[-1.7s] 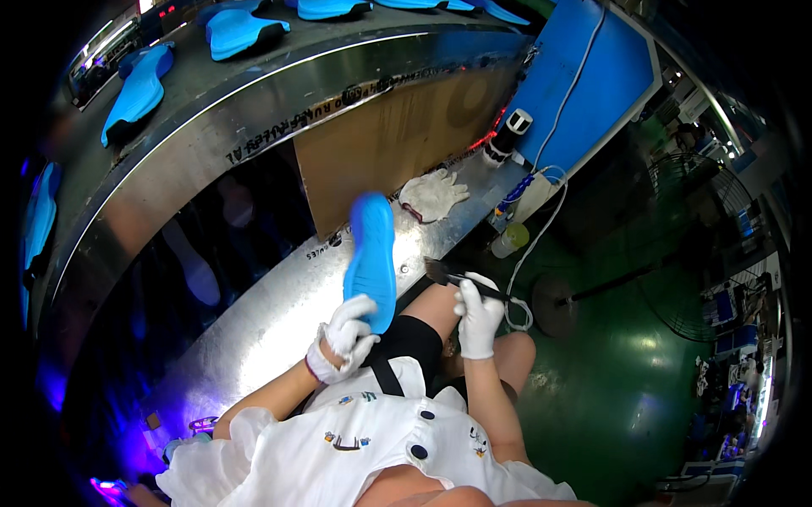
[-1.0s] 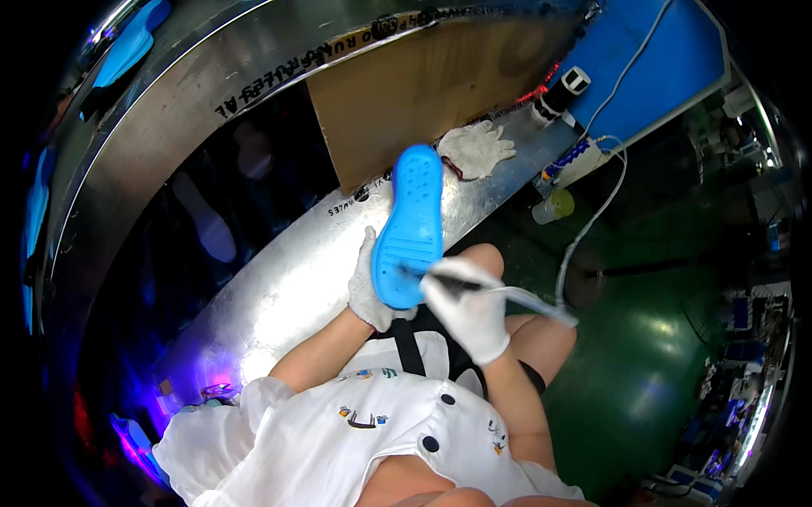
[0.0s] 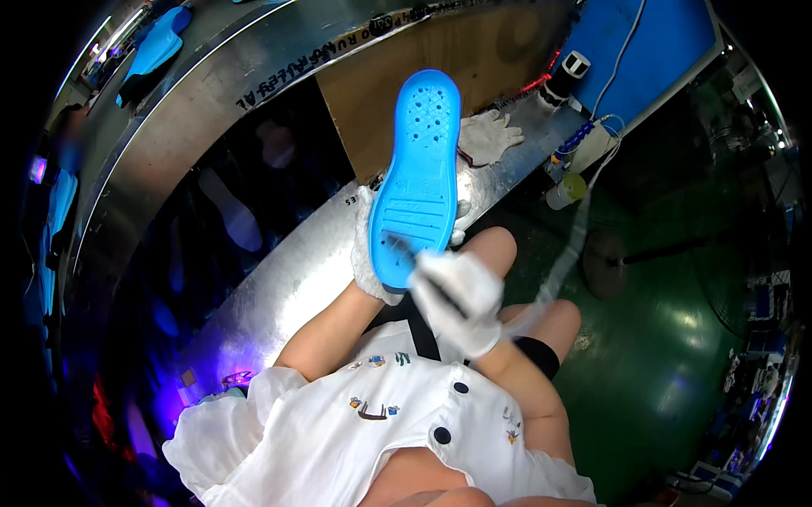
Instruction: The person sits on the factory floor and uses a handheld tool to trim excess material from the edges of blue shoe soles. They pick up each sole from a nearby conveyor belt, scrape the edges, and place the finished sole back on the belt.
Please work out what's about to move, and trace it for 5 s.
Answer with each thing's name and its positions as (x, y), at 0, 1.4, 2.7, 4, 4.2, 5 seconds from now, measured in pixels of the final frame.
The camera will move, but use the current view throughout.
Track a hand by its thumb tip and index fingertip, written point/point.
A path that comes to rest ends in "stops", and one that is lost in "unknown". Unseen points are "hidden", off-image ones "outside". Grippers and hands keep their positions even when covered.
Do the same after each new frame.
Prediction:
black brush tool with hose: (434, 281) (461, 314) (507, 308) (513, 249) (499, 234) (460, 262)
blue shoe sole: (417, 181) (471, 222) (333, 157) (103, 78) stops
blue shoe sole: hidden hidden hidden (419, 219) (418, 229) (438, 214)
left hand: (364, 186)/(444, 189) (430, 174)/(454, 171) (211, 179)/(330, 146) (394, 293)/(381, 293) (388, 265)/(382, 261) (373, 228)/(443, 226)
right hand: (416, 279)/(424, 265) (453, 308)/(444, 295) (485, 309)/(496, 291) (505, 247)/(510, 237) (490, 229)/(493, 224) (441, 244)/(449, 231)

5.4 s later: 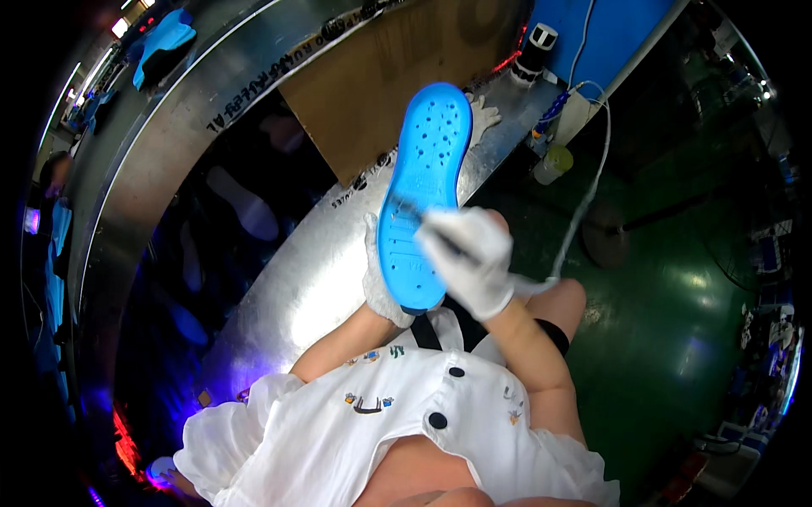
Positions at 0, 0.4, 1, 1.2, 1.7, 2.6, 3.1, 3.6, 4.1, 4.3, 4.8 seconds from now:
black brush tool with hose: (444, 240) (407, 293) (436, 250) (412, 307) (431, 313) (456, 288) (449, 266) (469, 263) (467, 254) (496, 233) (490, 222)
blue shoe sole: (424, 196) (407, 177) (416, 184) (442, 205) (428, 219) (382, 184) (94, 122) stops
blue shoe sole: hidden hidden hidden hidden hidden (44, 242) (44, 242) (44, 242) (43, 249) (74, 287) (404, 223)
left hand: (361, 216)/(428, 200) (367, 202)/(428, 192) (339, 177)/(420, 180) (365, 166)/(420, 177) (399, 167)/(418, 171) (301, 143)/(349, 149) (121, 144)/(190, 81) (151, 42)/(154, 11) (48, 252)/(46, 246) (140, 350)/(126, 357) (384, 272)/(383, 258)
right hand: (423, 241)/(425, 231) (408, 272)/(408, 261) (417, 261)/(414, 249) (407, 299)/(399, 286) (424, 305)/(413, 292) (443, 291)/(436, 282) (433, 280)/(433, 258) (449, 277)/(453, 252) (450, 265)/(453, 246) (495, 238)/(494, 219) (487, 220)/(489, 213)

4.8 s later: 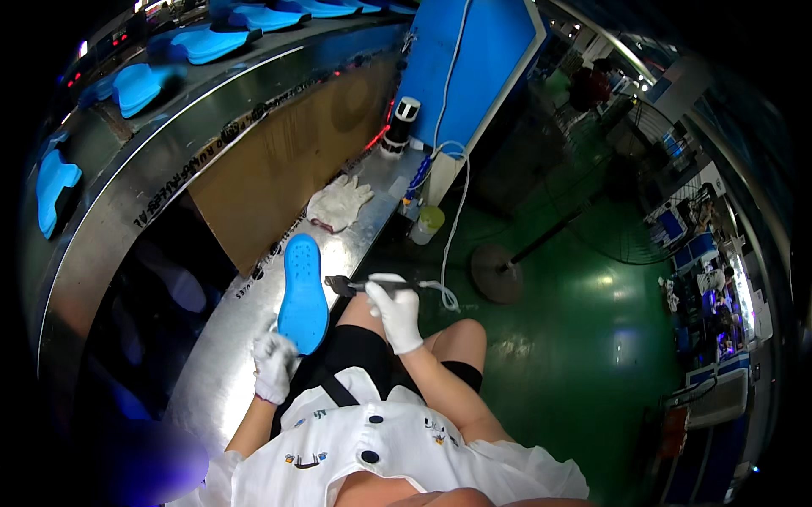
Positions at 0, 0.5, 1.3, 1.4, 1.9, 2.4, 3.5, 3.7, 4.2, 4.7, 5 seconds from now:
black brush tool with hose: (374, 285) (339, 323) (337, 307) (318, 359) (327, 355) (333, 353) (363, 356) (366, 341) (362, 342) (355, 327) (352, 325)
blue shoe sole: (303, 294) (316, 279) (318, 269) (315, 254) (309, 253) (344, 269) (338, 267) (333, 263) (289, 262) hidden hidden
left hand: (291, 338)/(289, 326) (284, 291)/(324, 283) (264, 293)/(323, 275) (266, 287)/(327, 270) (254, 277)/(318, 257) (262, 257)/(316, 259) (277, 241)/(298, 249) (270, 230)/(298, 251) (218, 267)/(247, 267) unknown
right hand: (371, 283)/(373, 277) (321, 318)/(324, 309) (320, 319)/(320, 308) (312, 343)/(312, 331) (316, 345)/(317, 334) (327, 362)/(318, 344) (361, 356)/(349, 345) (371, 344)/(352, 333) (359, 346)/(350, 330) (337, 346)/(334, 329) (341, 334)/(343, 315)

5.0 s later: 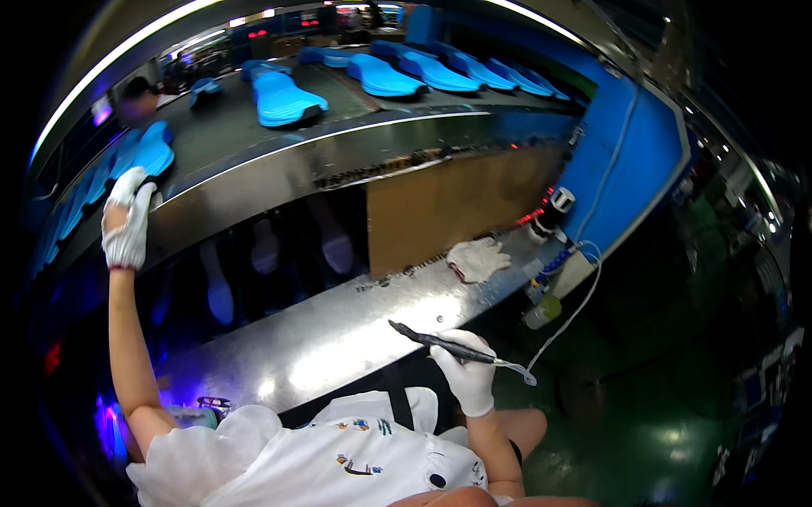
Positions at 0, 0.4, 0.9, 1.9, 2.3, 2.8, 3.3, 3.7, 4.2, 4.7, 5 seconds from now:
black brush tool with hose: (447, 346) (504, 351) (447, 300) (441, 331) (431, 326) (443, 334) (419, 363) (412, 370) (432, 363) (459, 365) (433, 344)
blue shoe sole: (151, 153) (345, 248) (425, 297) (431, 299) (434, 294) (427, 283) (452, 312) (450, 319) (445, 300) (439, 287) (451, 280)
left hand: (148, 188)/(144, 178) (361, 358)/(364, 356) (375, 304)/(407, 312) (401, 312)/(433, 317) (377, 297)/(428, 299) (374, 277)/(431, 288) (401, 260)/(440, 288) (415, 267)/(431, 286) (411, 252)/(421, 279) (390, 230)/(423, 274) (372, 255)/(433, 273)
right hand: (434, 348)/(444, 334) (493, 348)/(501, 340) (428, 300)/(435, 302) (429, 319)/(436, 308) (418, 325)/(422, 314) (417, 339)/(422, 329) (405, 362)/(407, 347) (411, 375)/(406, 359) (433, 372)/(424, 355) (452, 363)/(446, 344) (421, 339)/(422, 327)

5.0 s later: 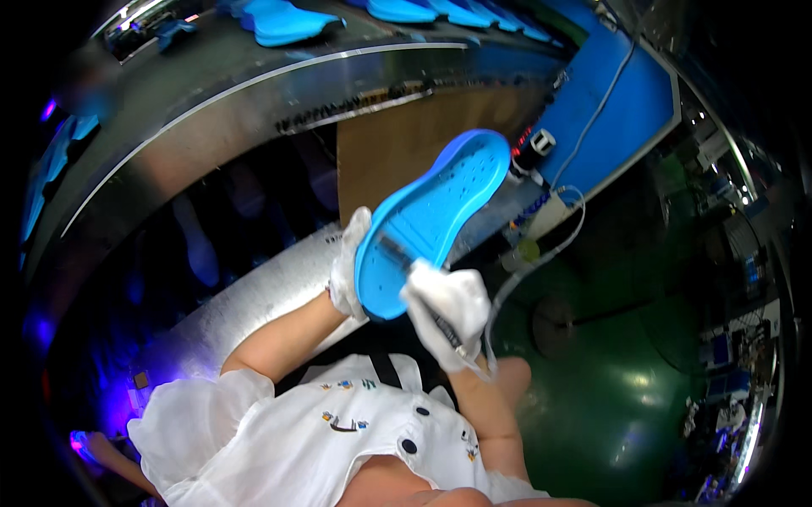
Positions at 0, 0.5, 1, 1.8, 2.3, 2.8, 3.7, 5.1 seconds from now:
black brush tool with hose: (426, 299) (452, 304) (456, 303) (476, 293) (447, 257) (435, 297) (446, 299) (419, 340)
blue shoe sole: (429, 222) (190, 49) stops
blue shoe sole: hidden (72, 119) (72, 119) (215, 211) (401, 260) (407, 256) (416, 235) (432, 279)
left hand: (346, 200)/(413, 216) (274, 79)/(338, 76) (266, 37)/(262, 18) (295, 334)/(293, 334) (367, 284)/(363, 279) (367, 254)/(417, 268) (351, 230)/(426, 238) (387, 246)/(393, 246)
right hand: (410, 293)/(415, 282) (439, 309)/(448, 291) (442, 306)/(451, 287) (479, 296)/(484, 284) (438, 255)/(442, 254) (417, 291)/(425, 283) (414, 301)/(424, 291) (412, 341)/(408, 324)

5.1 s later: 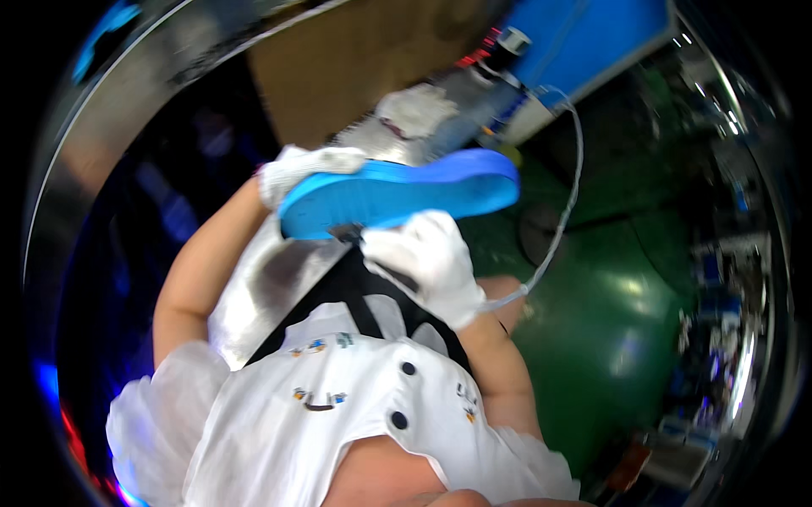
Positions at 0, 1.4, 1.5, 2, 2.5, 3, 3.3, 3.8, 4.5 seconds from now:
black brush tool with hose: (387, 266) (418, 255) (422, 252) (452, 233) (449, 213) (377, 236) (372, 247) (417, 217) (367, 283)
blue shoe sole: hidden hidden hidden hidden (358, 199) (357, 190) (388, 188) (377, 183) (380, 183)
right hand: (381, 268)/(371, 249) (401, 267)/(408, 246) (402, 265)/(405, 246) (442, 235)/(445, 218) (445, 210)/(448, 203) (364, 230)/(371, 223) (371, 234)/(371, 225) (385, 232)/(388, 219) (364, 277)/(368, 260)

